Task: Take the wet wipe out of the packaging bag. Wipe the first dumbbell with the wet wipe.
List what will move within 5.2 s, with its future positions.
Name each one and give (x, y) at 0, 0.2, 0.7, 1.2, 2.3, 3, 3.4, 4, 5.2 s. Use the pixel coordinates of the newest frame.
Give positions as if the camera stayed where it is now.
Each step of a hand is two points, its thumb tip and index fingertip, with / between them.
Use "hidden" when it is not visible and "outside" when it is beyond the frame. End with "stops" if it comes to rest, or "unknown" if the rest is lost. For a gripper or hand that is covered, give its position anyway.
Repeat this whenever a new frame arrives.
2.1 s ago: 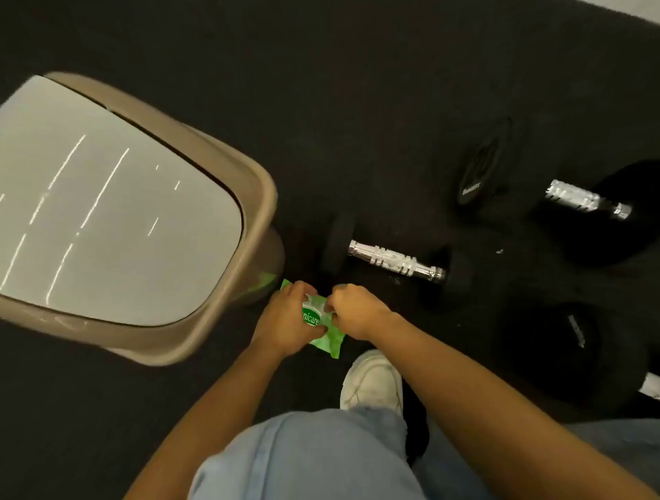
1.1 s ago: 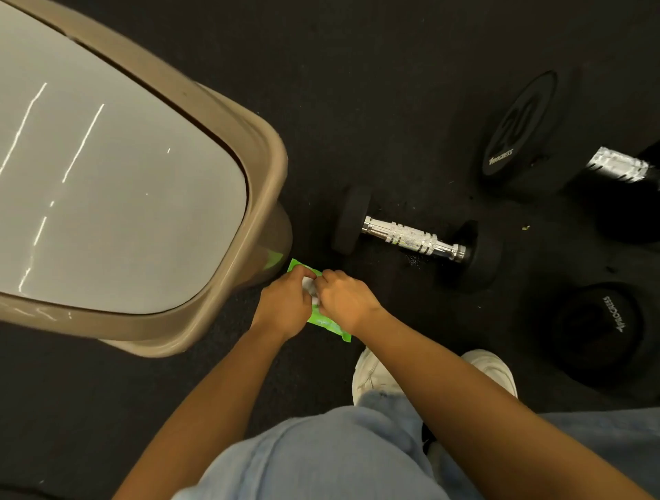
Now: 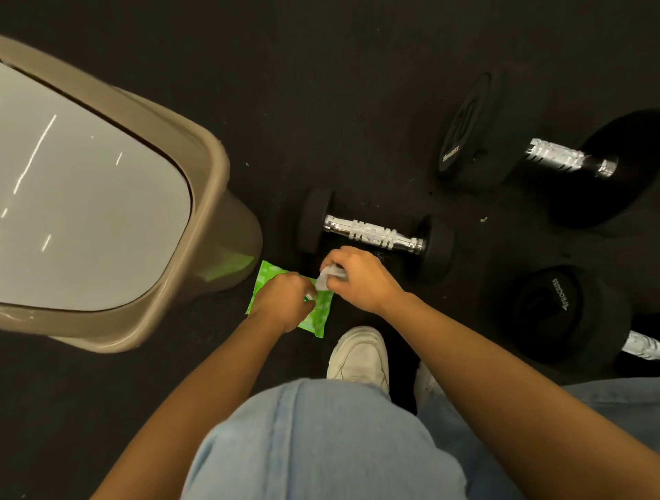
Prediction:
white wet wipe: (329, 276) (336, 264) (362, 214) (382, 202) (342, 208) (344, 218) stops
left hand: (314, 298)/(314, 288) (325, 283)/(317, 275) (340, 243)/(342, 231) (338, 209)/(336, 184) (326, 185)/(328, 185) stops
right hand: (330, 278)/(322, 272) (332, 265)/(330, 258) (364, 214)/(359, 204) (390, 201)/(381, 175) (347, 209)/(334, 206) (357, 216)/(336, 212) (338, 213)/(342, 222) (341, 213)/(341, 210) (351, 215)/(343, 205)

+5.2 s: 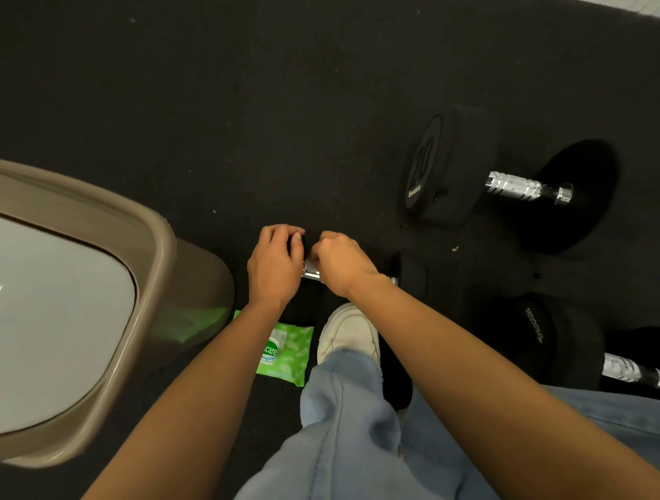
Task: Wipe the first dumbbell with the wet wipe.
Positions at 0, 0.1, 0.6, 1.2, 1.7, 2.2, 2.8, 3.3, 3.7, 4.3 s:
white wet wipe: (311, 264) (318, 258) (326, 240) hidden hidden (331, 262) (328, 261) (324, 267) (322, 269) (330, 271)
left hand: (294, 233)/(299, 230) (295, 234)/(297, 228) (339, 249)/(321, 228) (317, 270)/(319, 258) (313, 273)/(318, 260) (317, 270)/(332, 253) (317, 277)/(331, 260) (313, 278)/(323, 268) (309, 286)/(320, 279) (313, 288)/(326, 278)
right hand: (321, 259)/(313, 248) (323, 251)/(315, 243) (334, 231)/(322, 231) (394, 254)/(398, 235) stops

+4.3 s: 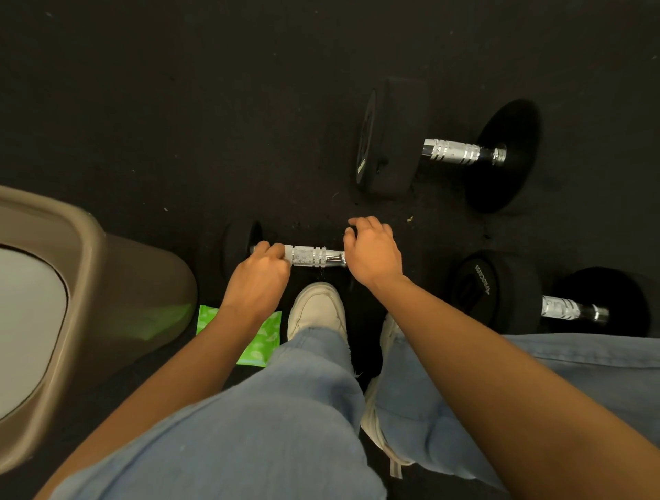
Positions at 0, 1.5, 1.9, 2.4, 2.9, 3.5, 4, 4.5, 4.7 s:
white wet wipe: (287, 254) (295, 249) (297, 249) (295, 250) (289, 252) (310, 254) (303, 253) (295, 252) (301, 254)
left hand: (271, 271)/(284, 261) (282, 255)/(291, 237) (286, 251)/(301, 234) (288, 247)/(305, 236) (283, 246)/(301, 239) (304, 249)/(323, 237) (299, 243)/(312, 240) (284, 255)/(298, 233) (293, 254)/(304, 235)

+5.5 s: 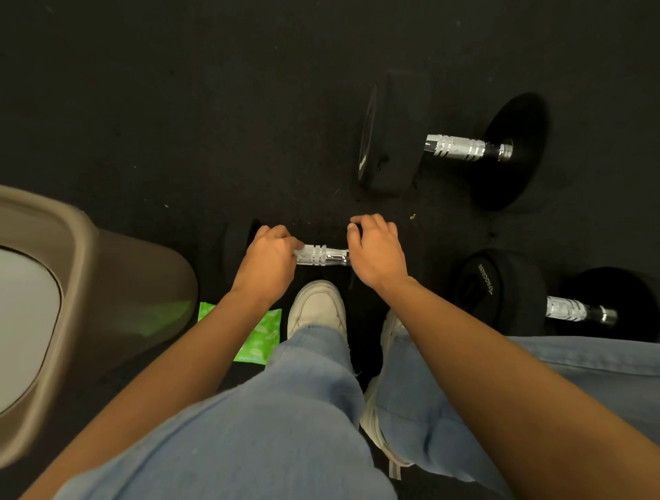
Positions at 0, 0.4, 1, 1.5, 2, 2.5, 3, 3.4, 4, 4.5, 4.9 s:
white wet wipe: (299, 253) (296, 253) (303, 253) (299, 257) (302, 253) (302, 253) (305, 250) (301, 252) (297, 246) (305, 242) (313, 240)
left hand: (291, 248)/(302, 234) (289, 250)/(298, 238) (290, 266)/(300, 255) (284, 280)/(295, 267) (284, 276)/(295, 265) (292, 271)/(299, 258) (300, 259)/(306, 252) (298, 251)/(301, 244) (291, 241)/(296, 230) (303, 235)/(310, 234) (318, 237)/(321, 236)

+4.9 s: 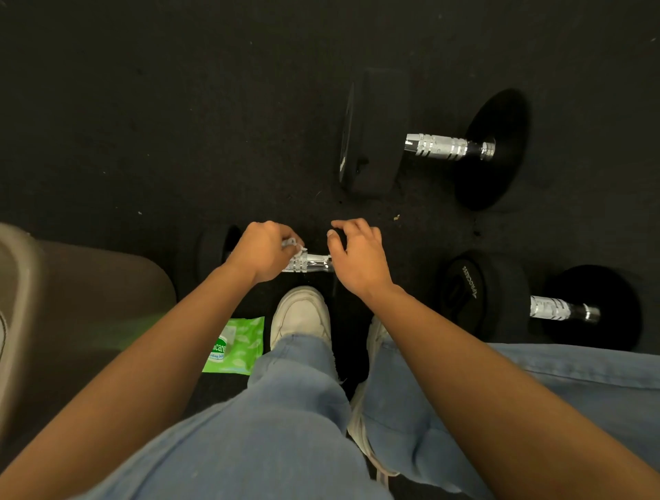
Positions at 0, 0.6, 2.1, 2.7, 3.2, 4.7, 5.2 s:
white wet wipe: (293, 246) (300, 247) (296, 263) (290, 264) (301, 269) (312, 268) (308, 258)
left hand: (298, 243)/(302, 242) (299, 240)/(306, 240) (293, 261)/(303, 249) (289, 263)/(294, 251) (297, 273)/(307, 260) (308, 271)/(317, 261) (304, 255)/(310, 247)

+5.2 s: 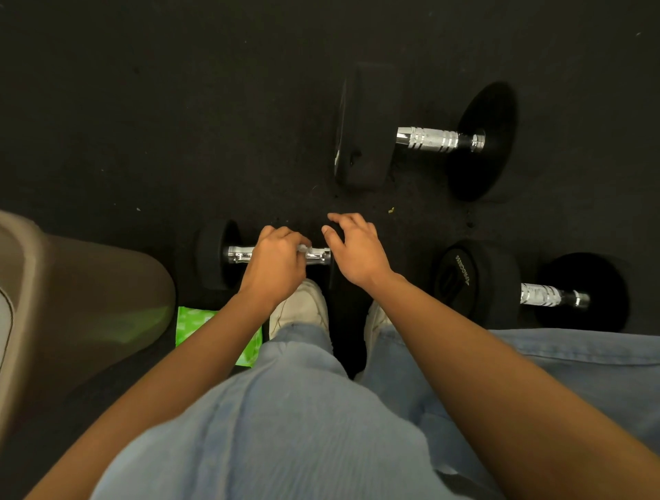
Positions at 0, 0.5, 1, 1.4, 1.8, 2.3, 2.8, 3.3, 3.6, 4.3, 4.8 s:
white wet wipe: (304, 249) (314, 246) (321, 248) (315, 253) (316, 260) (317, 255) (309, 257) (282, 241) (296, 256) (283, 257) (283, 257)
left hand: (301, 247)/(306, 239) (313, 242)/(318, 232) (321, 243)/(319, 241) (314, 247)/(320, 240) (306, 265)/(316, 256) (310, 262)/(319, 254) (305, 261)/(316, 248) (282, 227)/(273, 213) (268, 235)/(267, 220) (229, 255)/(237, 226) (232, 260)/(240, 234)
right hand: (325, 225)/(331, 209) (326, 225)/(330, 209) (327, 225)/(331, 210) (326, 227)/(331, 210) (326, 226)/(331, 210) (326, 227)/(331, 210) (324, 228)/(331, 210) (277, 253)/(278, 217) (302, 257)/(290, 234) (297, 259)/(284, 239) (294, 260)/(289, 244)

